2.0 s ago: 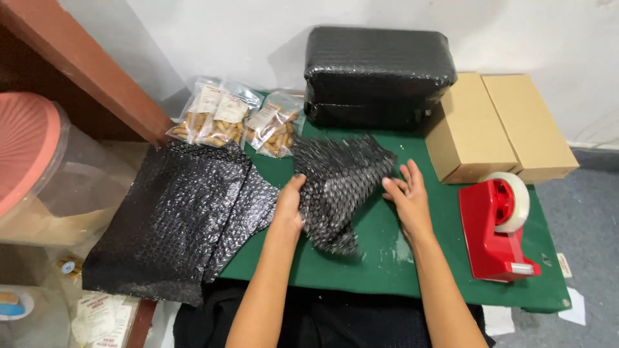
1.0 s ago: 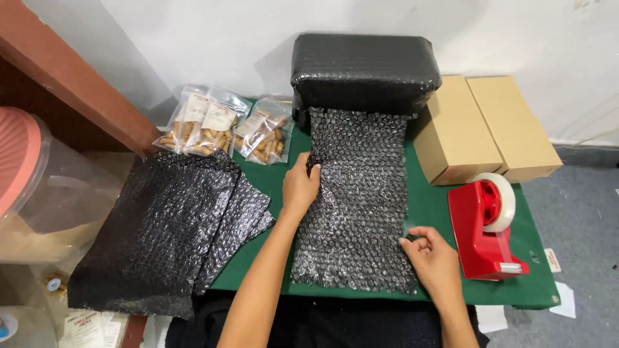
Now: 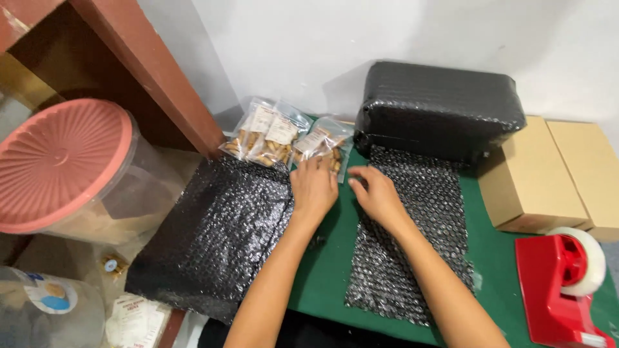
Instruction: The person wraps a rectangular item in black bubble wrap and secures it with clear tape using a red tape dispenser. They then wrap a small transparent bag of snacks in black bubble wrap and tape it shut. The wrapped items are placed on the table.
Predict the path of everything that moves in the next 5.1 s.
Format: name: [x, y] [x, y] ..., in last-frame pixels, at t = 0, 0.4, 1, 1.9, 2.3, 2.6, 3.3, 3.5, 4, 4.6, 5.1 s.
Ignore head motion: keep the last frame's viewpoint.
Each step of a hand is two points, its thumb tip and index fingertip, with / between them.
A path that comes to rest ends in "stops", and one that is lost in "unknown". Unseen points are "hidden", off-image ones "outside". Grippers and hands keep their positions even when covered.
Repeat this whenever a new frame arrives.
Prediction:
clear labeled snack bag: [321, 147] [321, 143] [328, 119] [404, 261] [412, 294] [425, 302] [426, 264] [421, 258] [417, 245] [418, 233] [416, 233]
left hand: [334, 176]/[328, 163] [318, 161]/[313, 150] [307, 149]/[299, 124] [393, 261]/[383, 236] [409, 279]/[406, 258] [408, 264]/[407, 264] [391, 266]/[395, 255] [388, 264]/[387, 249] [389, 249]/[384, 242] [389, 233]/[383, 229] [386, 233]/[381, 228]
right hand: [350, 181]/[348, 172] [329, 141]/[332, 136] [343, 141]/[336, 125] [414, 269]/[426, 246] [438, 268]/[438, 267] [446, 257]/[440, 257] [456, 275]/[462, 260] [450, 265]/[457, 252] [442, 248]/[448, 236] [440, 238]/[446, 227] [437, 238]/[443, 228]

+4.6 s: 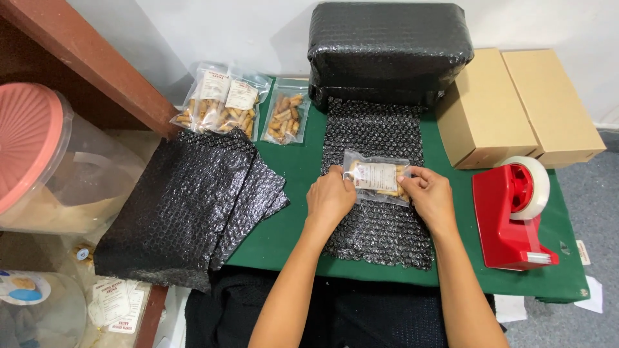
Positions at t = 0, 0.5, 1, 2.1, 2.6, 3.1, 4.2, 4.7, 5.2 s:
black bubble wrap sheet: [374, 177] [374, 177] [374, 177] [374, 177] [374, 177] [373, 195] [366, 165] [359, 164] [366, 173]
left hand: [346, 181]/[343, 179] [344, 181]/[342, 178] [344, 181]/[346, 181] [368, 200]/[377, 178] [371, 180]/[379, 161] [371, 199]/[376, 176] [347, 183]/[331, 194] [338, 181]/[340, 141] [362, 186]/[367, 175]
right hand: [399, 180]/[406, 170] [397, 181]/[403, 171] [396, 180]/[404, 170] [364, 264]/[364, 248] [364, 258]/[363, 249] [380, 262]/[381, 265] [381, 180]/[381, 174] [373, 182]/[366, 166] [366, 201]/[365, 182]

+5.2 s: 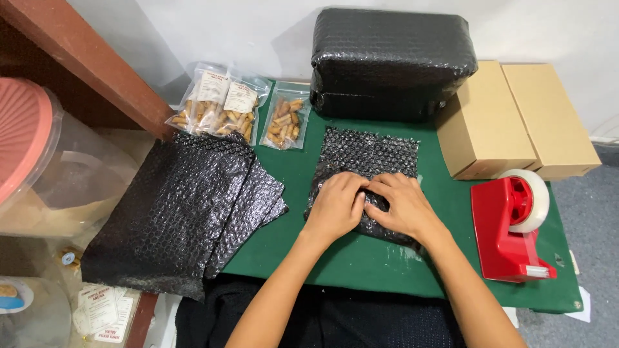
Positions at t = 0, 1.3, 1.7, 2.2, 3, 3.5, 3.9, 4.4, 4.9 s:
black bubble wrap sheet: [366, 182] [370, 189] [370, 203] [367, 205] [375, 205] [372, 220] [369, 218] [369, 217] [368, 205]
clear labeled snack bag: hidden hidden hidden hidden [372, 204] [366, 204] [365, 193] [359, 182] [361, 181]
left hand: [362, 194]/[368, 184] [374, 212]/[367, 184] [374, 208]/[366, 193] [352, 229]/[348, 210] [369, 250]/[353, 237] [336, 229]/[335, 211] [316, 237]/[322, 240] [317, 241]/[317, 249] [331, 230]/[319, 231]
right hand: [366, 210]/[365, 191] [387, 152]/[390, 141] [390, 195]/[386, 187] [384, 228]/[374, 223] [392, 194]/[391, 186] [361, 233]/[362, 181] [362, 218]/[363, 172] [360, 201]/[351, 159] [391, 232]/[391, 199]

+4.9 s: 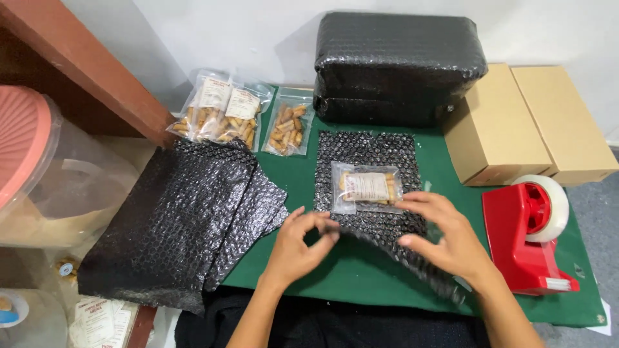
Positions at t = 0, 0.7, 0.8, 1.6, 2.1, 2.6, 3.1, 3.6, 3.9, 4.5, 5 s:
black bubble wrap sheet: [373, 213] [369, 173] [368, 173] [370, 177] [370, 183] [369, 186] [369, 183] [370, 187] [369, 188] [373, 191] [374, 191]
left hand: [335, 239]/[322, 240] [331, 168]/[314, 147] [330, 163]/[320, 137] [354, 191]/[355, 161] [354, 195]/[355, 161] [353, 201]/[353, 163] [377, 146]/[360, 161] [352, 171]/[351, 168] [348, 159]/[342, 166] [374, 215]/[367, 177] [375, 217]/[369, 179]
right hand: [399, 241]/[398, 206] [374, 180]/[373, 165] [374, 185]/[371, 166] [374, 198]/[371, 166] [376, 205]/[375, 164] [375, 210]/[373, 168] [376, 213]/[373, 172] [372, 205]/[368, 169] [385, 202]/[380, 182] [382, 205]/[380, 191] [408, 153]/[411, 152]

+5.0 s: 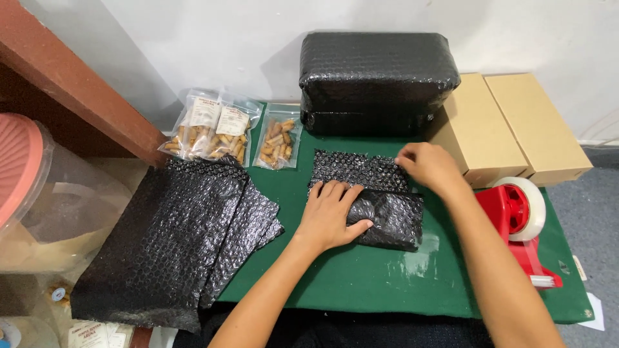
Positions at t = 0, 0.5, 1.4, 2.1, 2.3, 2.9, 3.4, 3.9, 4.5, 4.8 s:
black bubble wrap sheet: [366, 199] [364, 199] [364, 215] [370, 212] [370, 213] [373, 210] [374, 210] [373, 208] [375, 217] [370, 216]
strip of clear tape: hidden hidden hidden hidden hidden [533, 257] [554, 264] [549, 291] [423, 248] [401, 215]
left hand: [368, 224]/[360, 188] [367, 238]/[361, 198] [357, 245]/[357, 211] [364, 236]/[367, 210] [369, 240]/[368, 213] [361, 230]/[370, 214] [361, 231]/[370, 214] [362, 230]/[370, 212] [353, 219]/[366, 219] [361, 218]/[374, 204]
right hand: [396, 161]/[399, 160] [373, 166]/[374, 164] [380, 220]/[364, 210] [388, 229]/[391, 215] [396, 232]/[397, 220] [558, 269]/[536, 263] [562, 291]/[564, 296] [543, 299]/[543, 297] [432, 255]/[428, 247] [403, 224]/[414, 208]

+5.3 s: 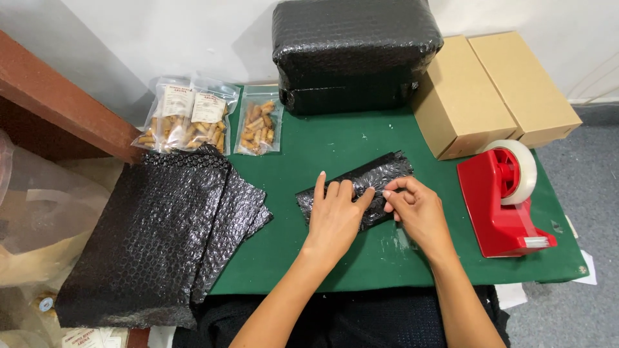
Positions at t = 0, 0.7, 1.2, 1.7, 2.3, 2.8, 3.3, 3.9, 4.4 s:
left hand: [351, 202]/[368, 193] [359, 202]/[376, 194] [374, 198]/[380, 194] [381, 199]/[381, 200] [381, 197]/[380, 201] [377, 197]/[379, 202] [375, 202]/[381, 200] [377, 212]/[381, 199] [348, 216]/[367, 191]
right hand: [387, 195]/[385, 190] [393, 198]/[384, 192] [396, 195]/[393, 187] [389, 201]/[392, 193] [397, 207]/[398, 198] [397, 212]/[396, 199] [395, 210]/[394, 205] [407, 222]/[404, 220] [546, 228]/[535, 223]

